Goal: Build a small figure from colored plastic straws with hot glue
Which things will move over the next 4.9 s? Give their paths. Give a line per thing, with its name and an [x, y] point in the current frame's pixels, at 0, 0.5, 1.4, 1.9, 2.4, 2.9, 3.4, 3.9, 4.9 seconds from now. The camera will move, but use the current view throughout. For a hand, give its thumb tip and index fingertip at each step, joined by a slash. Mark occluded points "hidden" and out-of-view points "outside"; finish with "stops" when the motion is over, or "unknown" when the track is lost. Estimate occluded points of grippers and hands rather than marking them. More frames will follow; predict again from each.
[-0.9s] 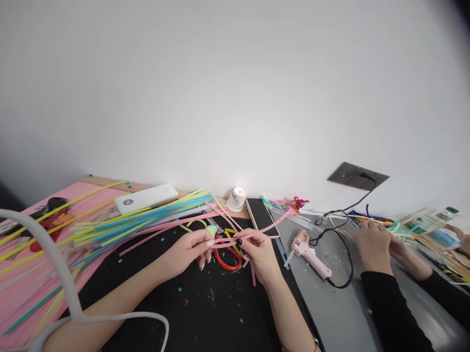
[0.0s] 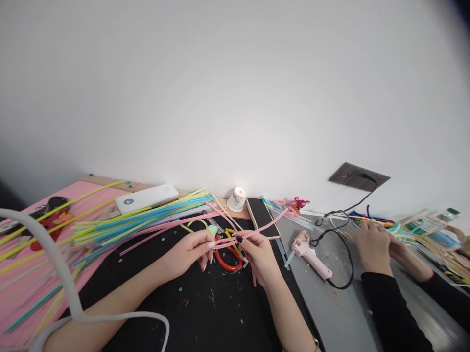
left hand: [217, 241]/[210, 252] [218, 247]/[211, 258] [218, 245]/[214, 256] [215, 251]/[222, 248] [214, 248]/[225, 244] [213, 246]/[225, 245] [213, 245]/[223, 246] [214, 243]/[216, 248] [214, 243]/[214, 249]

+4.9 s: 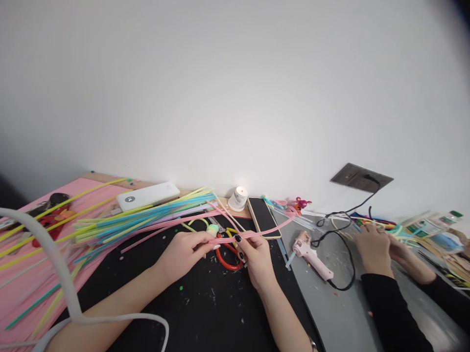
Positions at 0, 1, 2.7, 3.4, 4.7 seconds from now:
left hand: [215, 242]/[215, 249] [210, 239]/[217, 240] [214, 244]/[219, 242] [217, 246]/[223, 243] [217, 246]/[224, 255]
right hand: [238, 236]/[234, 238] [240, 235]/[234, 238] [235, 238]/[228, 239] [233, 241]/[226, 241] [231, 243]/[229, 245]

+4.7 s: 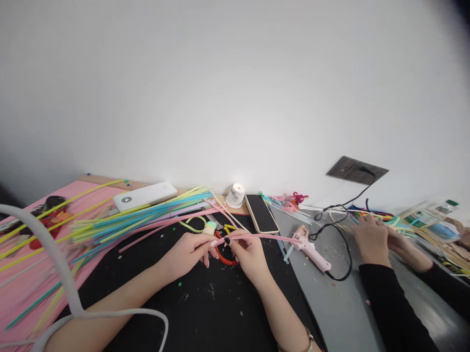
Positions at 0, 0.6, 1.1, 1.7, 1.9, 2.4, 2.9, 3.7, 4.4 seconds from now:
left hand: [215, 242]/[222, 251] [213, 244]/[220, 253] [216, 240]/[223, 249] [213, 237]/[220, 232] [215, 239]/[220, 244] [216, 242]/[209, 259] [217, 242]/[210, 257] [217, 244]/[223, 241] [221, 247]/[224, 245]
right hand: [228, 239]/[226, 240] [228, 241]/[223, 242] [231, 236]/[229, 239] [236, 234]/[233, 237] [235, 231]/[234, 234] [233, 235]/[234, 251] [236, 234]/[235, 249] [230, 236]/[230, 253] [228, 239]/[227, 254]

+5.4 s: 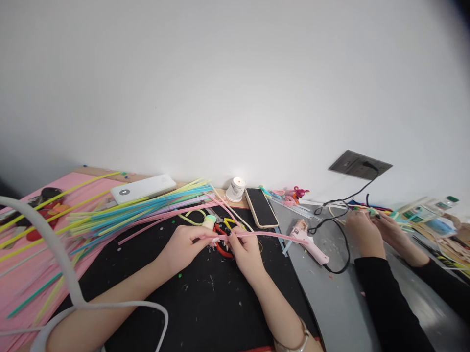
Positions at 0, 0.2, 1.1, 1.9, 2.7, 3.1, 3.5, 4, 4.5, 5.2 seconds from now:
long pink pipe cleaner: [244, 234] [242, 230] [241, 231] [238, 227] [223, 226] [206, 209] [193, 209] [175, 217] [174, 216] [185, 224]
red and yellow scissors: [225, 242] [225, 242] [225, 242] [225, 242] [225, 242] [226, 236] [227, 237] [236, 233] [241, 230] [248, 224]
curved pink pipe cleaner: [234, 216] [234, 216] [234, 216] [234, 216] [234, 216] [234, 216] [234, 216] [243, 228] [241, 237] [238, 253]
left hand: [215, 237]/[221, 238] [215, 234]/[219, 238] [217, 235]/[219, 238] [213, 231]/[217, 227] [221, 239]/[224, 231] [209, 220]/[209, 220] [206, 217]/[205, 221] [199, 211]/[197, 217] [194, 208]/[193, 208] [210, 219]/[212, 220]
right hand: [229, 232]/[228, 247] [225, 236]/[225, 234] [225, 237]/[225, 235] [235, 225]/[233, 226] [228, 231]/[223, 231] [233, 244]/[229, 226] [236, 249]/[236, 242] [233, 241]/[239, 245] unknown

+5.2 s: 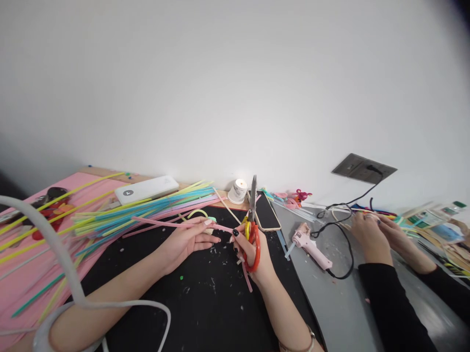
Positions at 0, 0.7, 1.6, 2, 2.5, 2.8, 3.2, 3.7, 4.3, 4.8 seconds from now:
long pink pipe cleaner: [187, 226] [203, 224] [192, 227] [191, 227] [193, 235] [193, 235] [191, 239] [175, 263] [177, 275] [182, 274]
red and yellow scissors: [251, 227] [271, 225] [249, 230] [235, 241] [233, 245] [233, 245] [232, 246] [236, 248] [236, 240] [238, 233]
curved pink pipe cleaner: [242, 256] [250, 239] [257, 227] stops
left hand: [212, 222]/[214, 222] [189, 205]/[197, 207] [203, 214]/[209, 218] [202, 213]/[207, 219] [207, 220]/[212, 229] [208, 221]/[213, 231] [209, 222]/[213, 233] [211, 224]/[213, 238] [221, 242]/[214, 261] [221, 244]/[213, 263]
right hand: [235, 231]/[237, 233] [258, 222]/[260, 225] [238, 232]/[249, 236] [230, 247]/[244, 249] [228, 251]/[243, 252] [228, 252]/[244, 252] [230, 252]/[243, 255] [236, 256]/[246, 260] [225, 247]/[231, 244] [235, 240]/[239, 242]

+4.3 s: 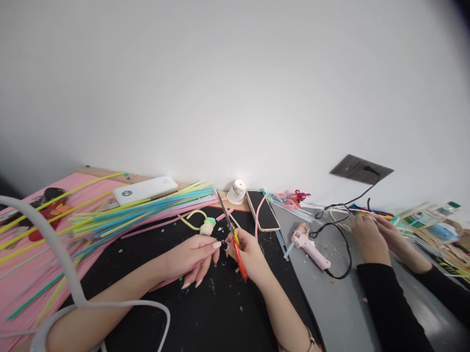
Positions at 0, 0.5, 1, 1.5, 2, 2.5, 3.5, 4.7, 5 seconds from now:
long pink pipe cleaner: [176, 276] [181, 274] [203, 270] [208, 267] [218, 254] [213, 239] [209, 227] stops
short pink pipe cleaner piece: [223, 215] [223, 215] [223, 215] [225, 215] [231, 205] [204, 216] [198, 214] stops
left hand: [220, 242]/[213, 261] [221, 245]/[213, 264] [212, 224]/[210, 236] [217, 228]/[211, 241] [213, 224]/[207, 232] [208, 223]/[208, 226] [206, 215]/[206, 221] stops
right hand: [224, 247]/[230, 244] [234, 240]/[238, 243] [233, 251]/[232, 239] [237, 219]/[227, 212] [233, 216]/[232, 216] [215, 229]/[209, 228] [216, 236]/[214, 225] [230, 222]/[222, 220] [229, 222]/[224, 223]

